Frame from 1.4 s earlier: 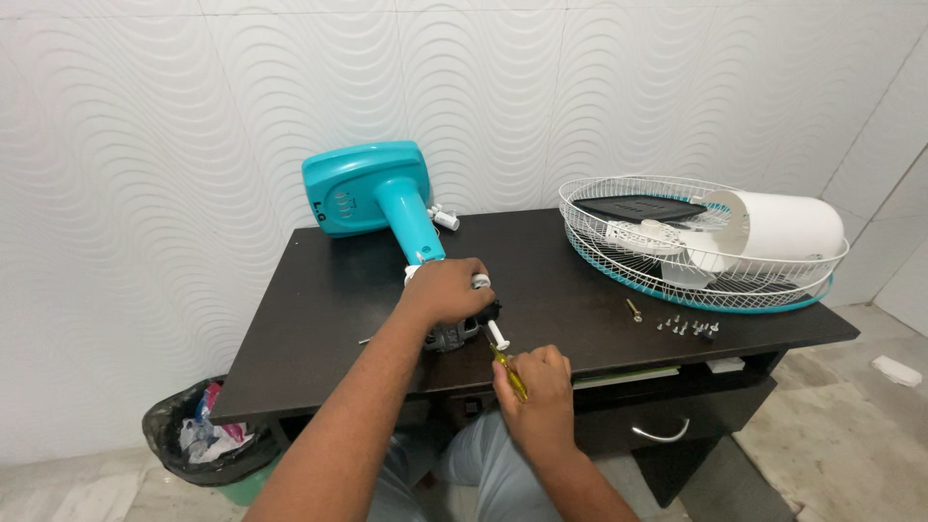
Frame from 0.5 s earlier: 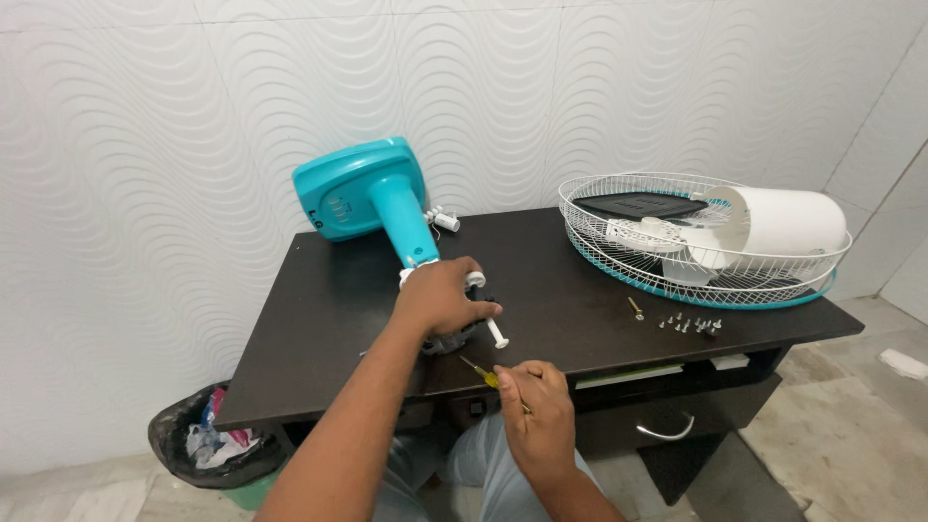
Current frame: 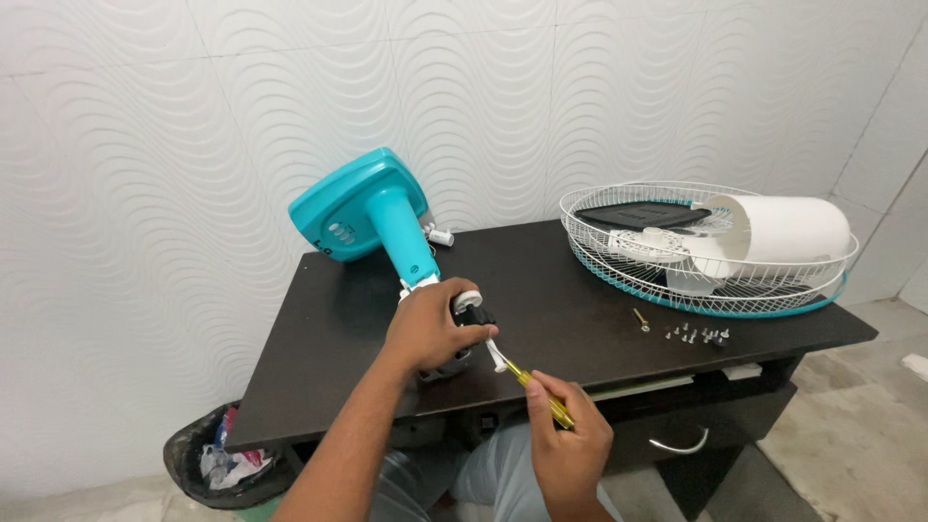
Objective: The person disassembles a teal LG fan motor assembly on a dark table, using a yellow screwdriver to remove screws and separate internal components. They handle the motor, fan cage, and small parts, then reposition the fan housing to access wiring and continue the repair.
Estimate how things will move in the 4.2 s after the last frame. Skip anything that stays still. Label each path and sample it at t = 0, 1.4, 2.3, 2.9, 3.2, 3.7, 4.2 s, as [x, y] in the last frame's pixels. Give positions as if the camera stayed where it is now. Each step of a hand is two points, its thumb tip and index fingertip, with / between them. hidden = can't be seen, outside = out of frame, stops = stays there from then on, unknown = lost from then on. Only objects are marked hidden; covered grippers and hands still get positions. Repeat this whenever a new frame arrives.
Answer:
teal fan stand with motor: [405, 244] [364, 254] [352, 268] [343, 272] stops
yellow screwdriver: [534, 389] [439, 380] [444, 410] stops
left hand: [493, 335]/[471, 297] [355, 342]/[356, 309] [386, 365]/[384, 341] [389, 373]/[387, 343] stops
right hand: [530, 382]/[537, 372] [427, 380]/[437, 367] [436, 411]/[436, 388] [429, 413]/[430, 387] [427, 415]/[431, 387] [430, 410]/[430, 385] [430, 412]/[438, 392]

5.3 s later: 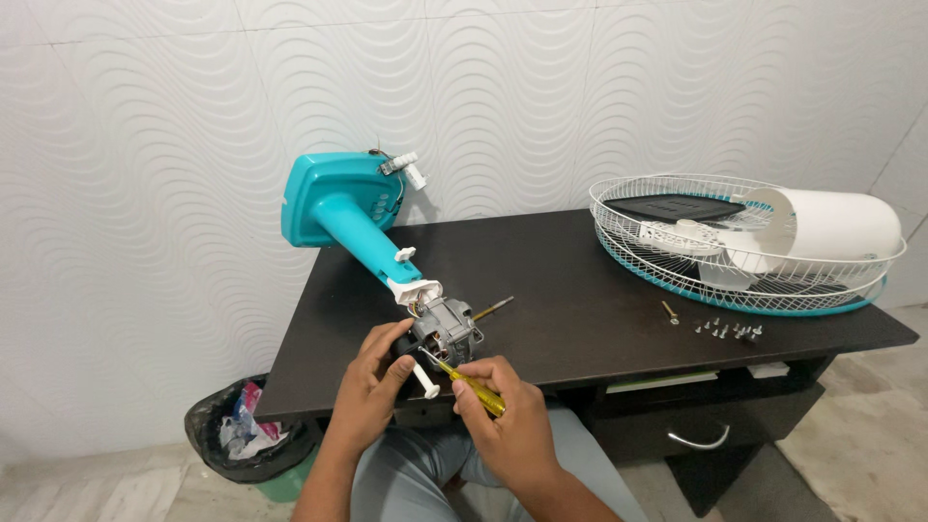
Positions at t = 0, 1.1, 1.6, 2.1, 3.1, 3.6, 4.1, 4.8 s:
yellow screwdriver: [467, 386] [466, 385] [447, 382] [453, 384] [460, 379] [453, 385] [455, 388] [460, 378]

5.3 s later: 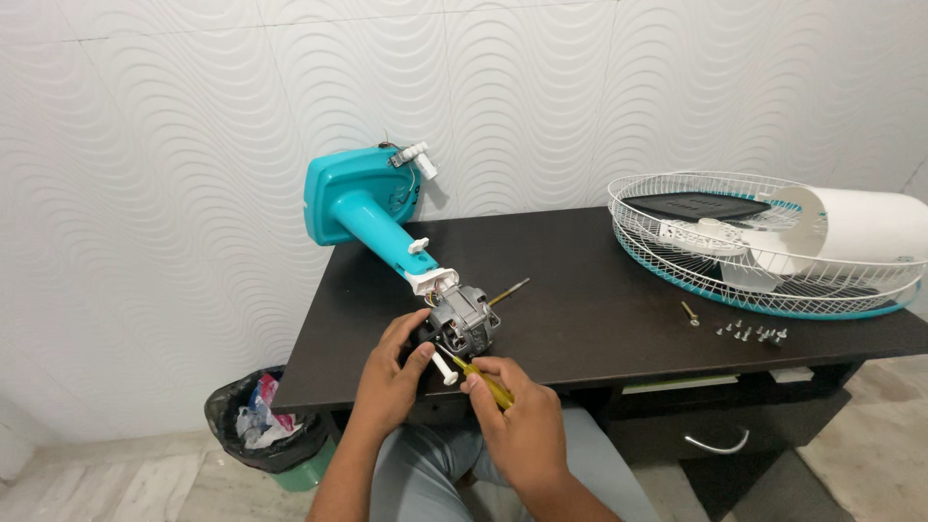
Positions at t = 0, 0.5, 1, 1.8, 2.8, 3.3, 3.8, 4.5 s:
left hand: [430, 346]/[429, 312] [431, 347]/[429, 315] [433, 345]/[430, 311] [431, 345]/[427, 311] [432, 345]/[428, 315] [431, 343]/[428, 314] [433, 344]/[432, 311] [434, 343]/[442, 327]

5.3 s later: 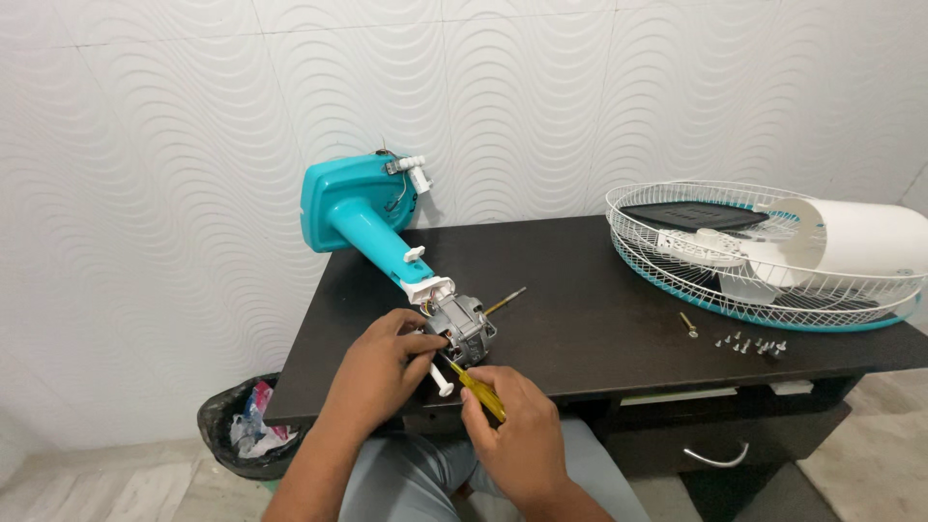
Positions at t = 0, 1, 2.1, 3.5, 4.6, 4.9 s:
yellow screwdriver: [474, 387] [482, 395] [523, 334] [530, 325] stops
small metal screw: hidden hidden hidden [542, 338] [766, 358] hidden
left hand: [429, 355]/[439, 341] [428, 360]/[441, 350] [429, 353]/[434, 335] [538, 332]/[538, 331] [540, 348]/[542, 337] [539, 352]/[542, 342]
right hand: [466, 393]/[476, 374] [475, 399]/[477, 379] [506, 358]/[523, 312] [550, 343]/[547, 341] [764, 363]/[769, 362] [760, 367]/[770, 364]

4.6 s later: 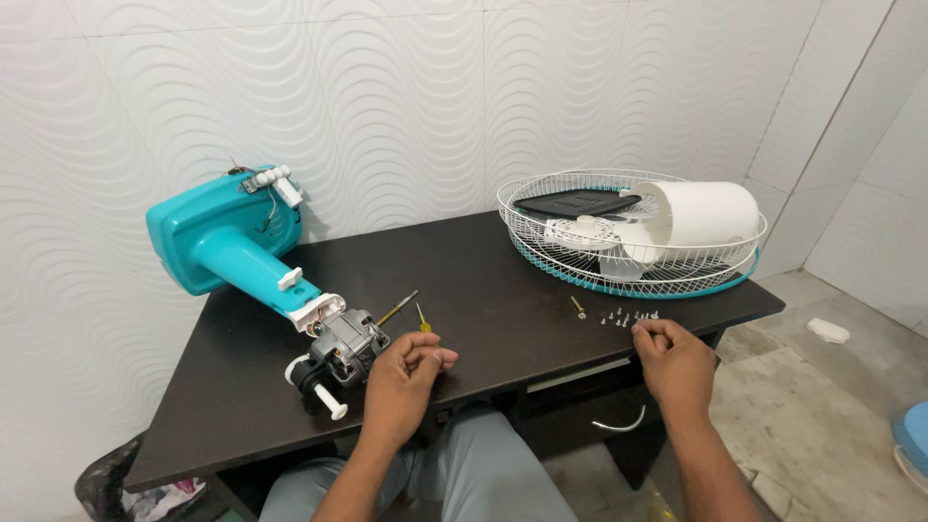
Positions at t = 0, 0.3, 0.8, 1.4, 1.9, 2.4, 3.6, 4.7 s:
white oscillation pin with black cover: [328, 399] [328, 399] [328, 399] [328, 399] [335, 400] [348, 383] [347, 383] [386, 355]
left hand: [436, 350]/[439, 338] [436, 355]/[440, 343] [442, 362]/[448, 352] [277, 363]/[262, 343] [307, 365]/[315, 350] [321, 394]/[330, 352] [331, 388]/[331, 351] [336, 389]/[329, 347]
right hand: [637, 329]/[642, 327] [634, 333]/[642, 328] [541, 351]/[548, 348] [401, 331]/[401, 317] [361, 401]/[381, 394] [355, 403]/[371, 410] [358, 394]/[373, 410] [420, 353]/[423, 376]

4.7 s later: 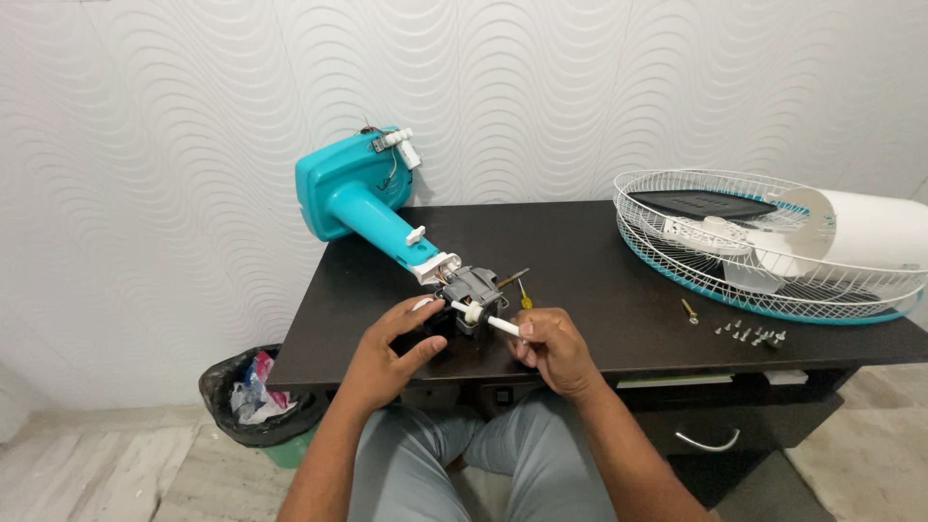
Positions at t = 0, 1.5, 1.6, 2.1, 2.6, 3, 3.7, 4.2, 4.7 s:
small white gear: [473, 312] [502, 314] [504, 315] [528, 305] [583, 316] [705, 338] [712, 333] stops
left hand: [444, 344]/[441, 304] [490, 339]/[486, 331] [490, 339]/[486, 332] [490, 343]/[488, 336] [479, 348]/[481, 341] [474, 352]/[477, 343] [475, 352]/[477, 343] [478, 354]/[484, 341] [478, 353]/[487, 344]
right hand: [525, 326]/[524, 350] [509, 322]/[500, 305] [505, 324]/[499, 308] [529, 309]/[525, 299] [576, 326]/[586, 308] [692, 345]/[711, 336] [697, 351]/[706, 340] [665, 347]/[667, 352] [494, 368]/[491, 325]

